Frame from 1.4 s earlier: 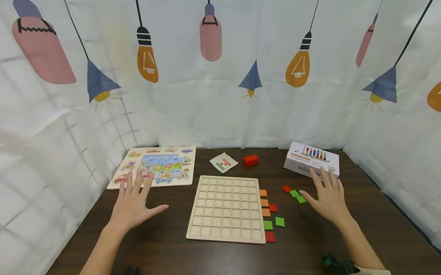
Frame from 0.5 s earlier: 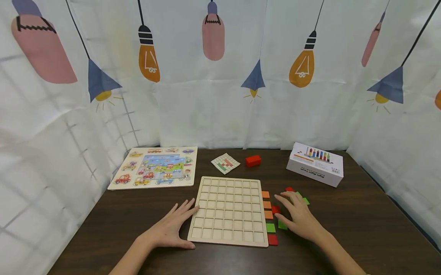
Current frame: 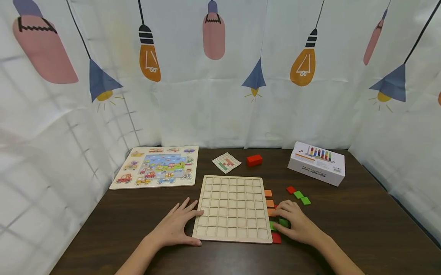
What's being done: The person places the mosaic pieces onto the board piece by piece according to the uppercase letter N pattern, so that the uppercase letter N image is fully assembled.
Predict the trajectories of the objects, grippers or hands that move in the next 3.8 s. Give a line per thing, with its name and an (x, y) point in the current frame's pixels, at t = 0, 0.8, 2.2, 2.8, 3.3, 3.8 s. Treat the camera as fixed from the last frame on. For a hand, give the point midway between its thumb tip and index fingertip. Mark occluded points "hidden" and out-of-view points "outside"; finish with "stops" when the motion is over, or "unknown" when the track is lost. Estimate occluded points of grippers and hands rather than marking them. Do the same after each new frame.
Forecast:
green square tile: (274, 226) (276, 224) (271, 207) (245, 199) (225, 196) (217, 196)
left hand: (195, 229) (199, 229) (204, 233) stops
right hand: (266, 224) (268, 228) (262, 211) (236, 203) (217, 201) (207, 201)

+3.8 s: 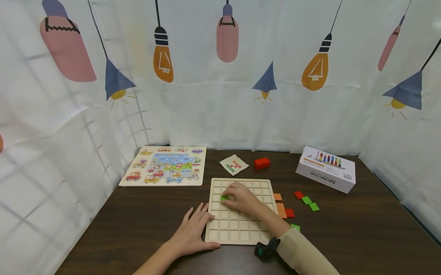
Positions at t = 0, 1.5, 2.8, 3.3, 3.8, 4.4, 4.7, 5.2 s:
right hand: (215, 202) (219, 198) (278, 217) (286, 231) (288, 233) (288, 231) (288, 230) (282, 228)

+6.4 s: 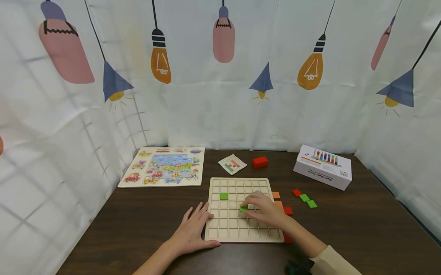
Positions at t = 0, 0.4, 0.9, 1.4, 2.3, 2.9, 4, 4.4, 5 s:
green square tile: (243, 209) (232, 208) (225, 206) stops
right hand: (236, 214) (225, 212) (216, 210) (215, 209) (224, 203) (245, 196) (295, 194) (298, 199) (299, 200)

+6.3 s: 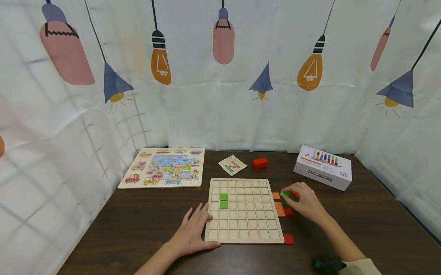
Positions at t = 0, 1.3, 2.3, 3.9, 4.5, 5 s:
green square tile: (285, 194) (240, 205) (223, 214) stops
right hand: (279, 198) (235, 210) (216, 220) (218, 218) (233, 209) (262, 204)

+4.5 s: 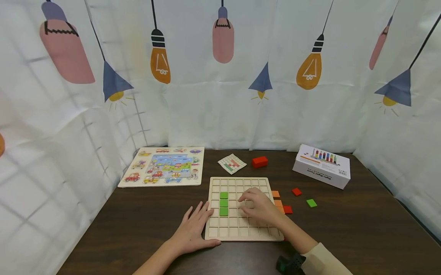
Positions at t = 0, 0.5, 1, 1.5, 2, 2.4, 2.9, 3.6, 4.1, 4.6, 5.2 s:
green square tile: (311, 203) (311, 203) (311, 203) (311, 203) (312, 203) (309, 202) (301, 201) (280, 202) (259, 206) (239, 213) (226, 219)
right hand: (233, 208) (262, 202) (288, 204) (302, 203) (306, 205) (304, 205) (295, 204) (274, 205) (252, 211) (232, 218) (217, 225)

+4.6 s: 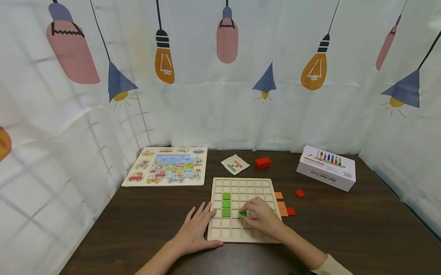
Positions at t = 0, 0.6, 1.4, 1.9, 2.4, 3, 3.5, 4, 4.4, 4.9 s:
green square tile: (242, 215) (228, 220) stops
right hand: (235, 219) (220, 226) (218, 228) (218, 228) (220, 226) (242, 217) (265, 217) (282, 218) stops

